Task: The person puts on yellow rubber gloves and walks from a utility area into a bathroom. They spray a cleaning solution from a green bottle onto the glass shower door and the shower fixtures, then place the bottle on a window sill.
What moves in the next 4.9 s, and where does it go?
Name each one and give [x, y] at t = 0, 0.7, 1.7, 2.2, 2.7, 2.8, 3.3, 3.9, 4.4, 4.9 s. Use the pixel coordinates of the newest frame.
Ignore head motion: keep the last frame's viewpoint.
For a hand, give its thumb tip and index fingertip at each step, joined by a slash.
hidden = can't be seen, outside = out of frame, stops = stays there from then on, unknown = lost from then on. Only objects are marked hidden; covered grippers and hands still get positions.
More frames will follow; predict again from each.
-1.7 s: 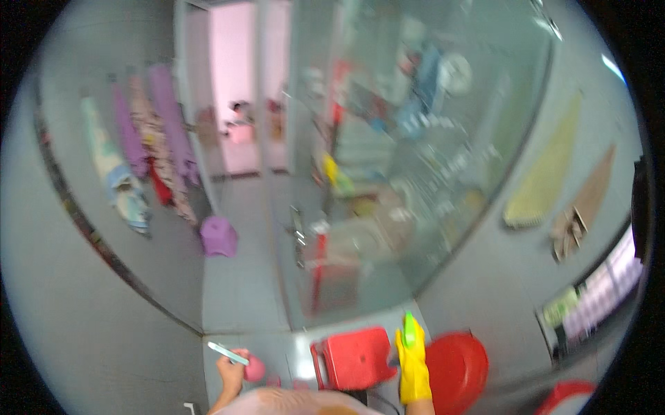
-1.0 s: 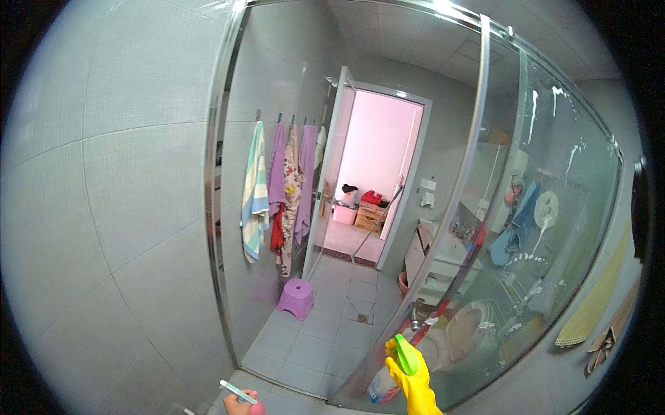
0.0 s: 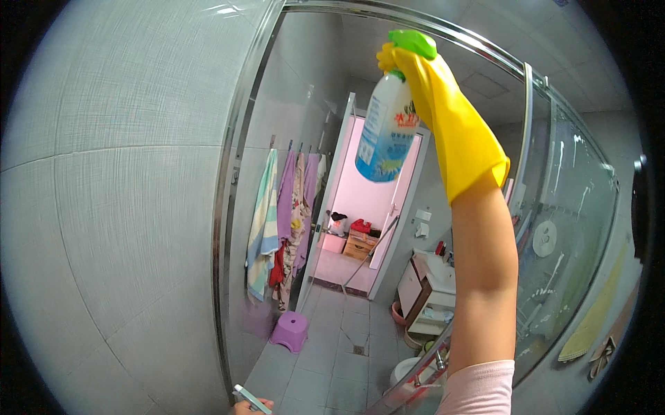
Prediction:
white and blue cleaner spray bottle with green trigger: [392, 112] [330, 43] [400, 129] [256, 271] [258, 309] [253, 288] [236, 280] [257, 408] outside outside
pink spray bottle with pale blue trigger: [257, 407] [256, 355] [263, 372] [244, 400] outside outside outside outside outside outside
left hand: [268, 409]/[267, 404] [260, 366]/[258, 363] [271, 372]/[269, 372] [256, 393]/[254, 395] [230, 414]/[227, 413] outside outside outside outside outside
right hand: [391, 67]/[389, 55] [318, 6]/[321, 8] [407, 81]/[404, 75] [250, 256]/[248, 238] [245, 295]/[243, 278] [243, 270]/[243, 251] [226, 257]/[228, 244] [248, 396]/[248, 398] outside outside

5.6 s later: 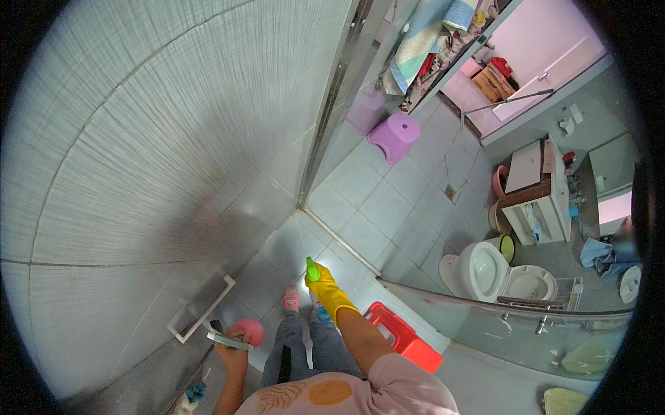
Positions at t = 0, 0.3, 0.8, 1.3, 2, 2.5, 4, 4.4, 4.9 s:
white and blue cleaner spray bottle with green trigger: [317, 289] [320, 290] [319, 298] [291, 331] [324, 314] [328, 322] [403, 406] outside outside
pink spray bottle with pale blue trigger: [243, 335] [244, 339] [248, 352] [266, 393] [249, 409] [245, 399] [327, 335] [383, 371] [421, 372]
left hand: [250, 336]/[243, 333] [252, 338]/[245, 336] [259, 351]/[251, 350] [271, 388]/[266, 391] [251, 405]/[247, 406] [247, 396]/[242, 396] [339, 332]/[337, 328] [393, 366]/[392, 364] [432, 369]/[430, 366]
right hand: [306, 275]/[309, 272] [310, 274]/[312, 270] [305, 292]/[304, 283] [277, 329]/[277, 328] [302, 298]/[305, 297] [311, 299]/[313, 298] [413, 392]/[426, 389] outside outside

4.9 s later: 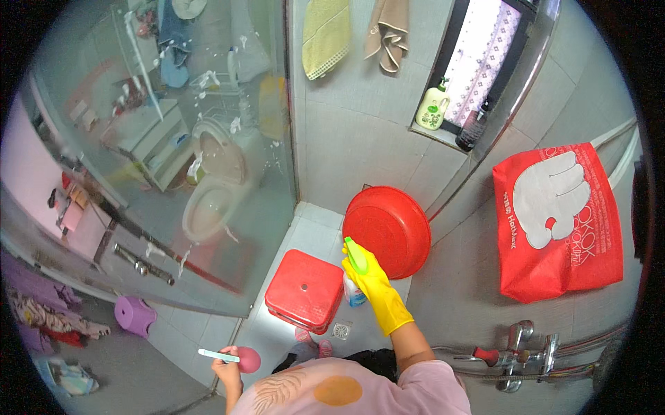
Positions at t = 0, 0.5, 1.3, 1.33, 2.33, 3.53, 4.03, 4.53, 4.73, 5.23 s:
white and blue cleaner spray bottle with green trigger: [354, 277] [345, 229] [328, 213] [328, 215] [327, 220] [319, 212] [320, 200] [326, 202] [325, 207] [318, 206]
pink spray bottle with pale blue trigger: [239, 359] [245, 318] [303, 269] [303, 267] [304, 262] [162, 309] [157, 328] [149, 378] [147, 384] [204, 339]
sliding glass shower door: [156, 171] [156, 171] [156, 171] [156, 171] [156, 171] [148, 198] [157, 217] [150, 252] [137, 260] [172, 270]
left hand: [236, 346]/[234, 347] [242, 309]/[240, 311] [296, 273]/[299, 270] [296, 271]/[299, 268] [302, 265]/[303, 263] [138, 290]/[135, 298] [133, 309]/[130, 316] [118, 361]/[116, 369] [120, 373]/[119, 381] [179, 332]/[179, 333]
right hand: [348, 257]/[347, 249] [336, 214]/[338, 203] [317, 200]/[319, 198] [317, 200]/[318, 198] [317, 209]/[317, 206] [313, 207]/[305, 196] [313, 194]/[308, 184] [318, 206]/[313, 196] [318, 210]/[314, 202] [313, 209]/[307, 200]

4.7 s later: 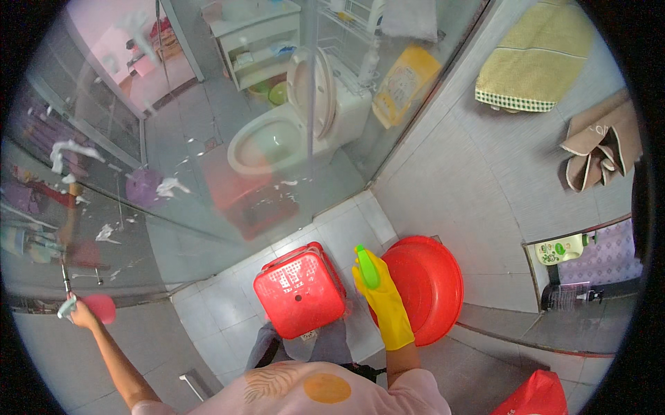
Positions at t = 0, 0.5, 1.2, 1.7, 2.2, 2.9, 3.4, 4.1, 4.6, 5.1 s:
white and blue cleaner spray bottle with green trigger: [367, 272] [360, 266] [343, 251] [333, 241] [352, 236] [366, 243] [353, 254] [317, 273] [305, 265] [300, 269]
pink spray bottle with pale blue trigger: [91, 308] [151, 321] [180, 323] [207, 329] [222, 319] [233, 311] [228, 313] [202, 320] [192, 331] [183, 328]
sliding glass shower door: [130, 187] [143, 245] stops
left hand: [71, 291]/[69, 294] [129, 304]/[130, 301] [162, 310]/[163, 309] [190, 318]/[190, 318] [206, 309]/[205, 310] [218, 300]/[218, 302] [214, 302]/[213, 303] [191, 310]/[191, 310] [180, 321]/[180, 320] [171, 312]/[173, 311]
right hand: [356, 270]/[360, 255] [351, 264]/[353, 247] [332, 248]/[329, 238] [324, 233]/[328, 238] [347, 226]/[350, 230] [360, 224]/[363, 222] [347, 238]/[347, 237] [300, 266]/[306, 271] [291, 259]/[296, 261] [283, 254]/[282, 236]

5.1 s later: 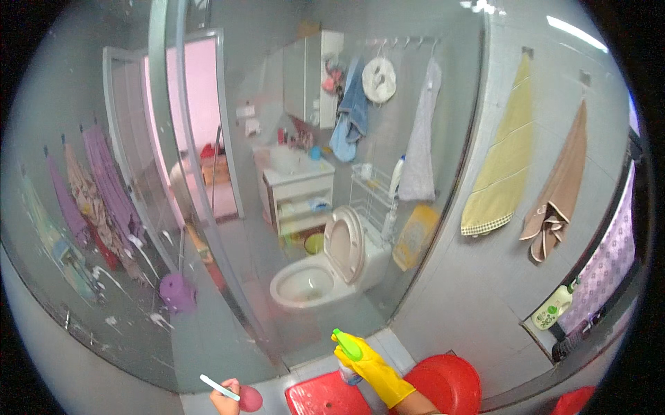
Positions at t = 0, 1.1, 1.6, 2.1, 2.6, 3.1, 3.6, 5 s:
white and blue cleaner spray bottle with green trigger: [349, 360] outside [422, 4] [403, 290] outside hidden hidden hidden
pink spray bottle with pale blue trigger: [241, 396] hidden hidden hidden hidden outside outside hidden
left hand: [235, 381]/[234, 382] [197, 397]/[195, 395] [206, 396]/[204, 394] [236, 380]/[240, 378] [298, 401]/[303, 396] outside outside outside
right hand: [338, 349]/[337, 338] outside outside [409, 244]/[412, 221] outside unknown

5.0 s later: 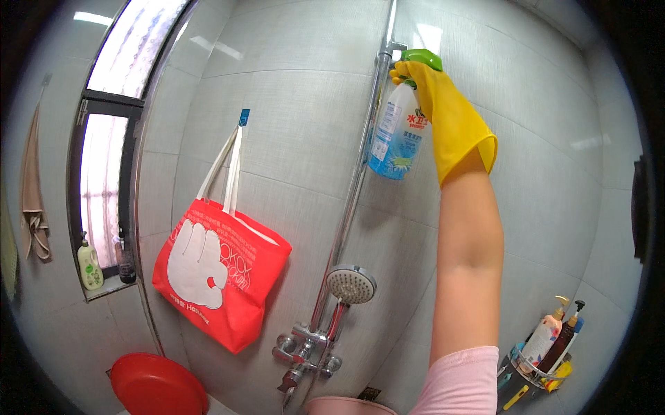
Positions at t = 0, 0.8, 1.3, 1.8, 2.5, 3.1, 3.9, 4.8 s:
white and blue cleaner spray bottle with green trigger: [401, 119] [418, 204] [359, 408] outside [317, 408] outside outside outside
right hand: [402, 68]/[399, 67] [421, 149]/[412, 137] [363, 382]/[364, 354] [310, 404]/[316, 388] [316, 387]/[318, 374] [306, 394]/[308, 385] outside outside

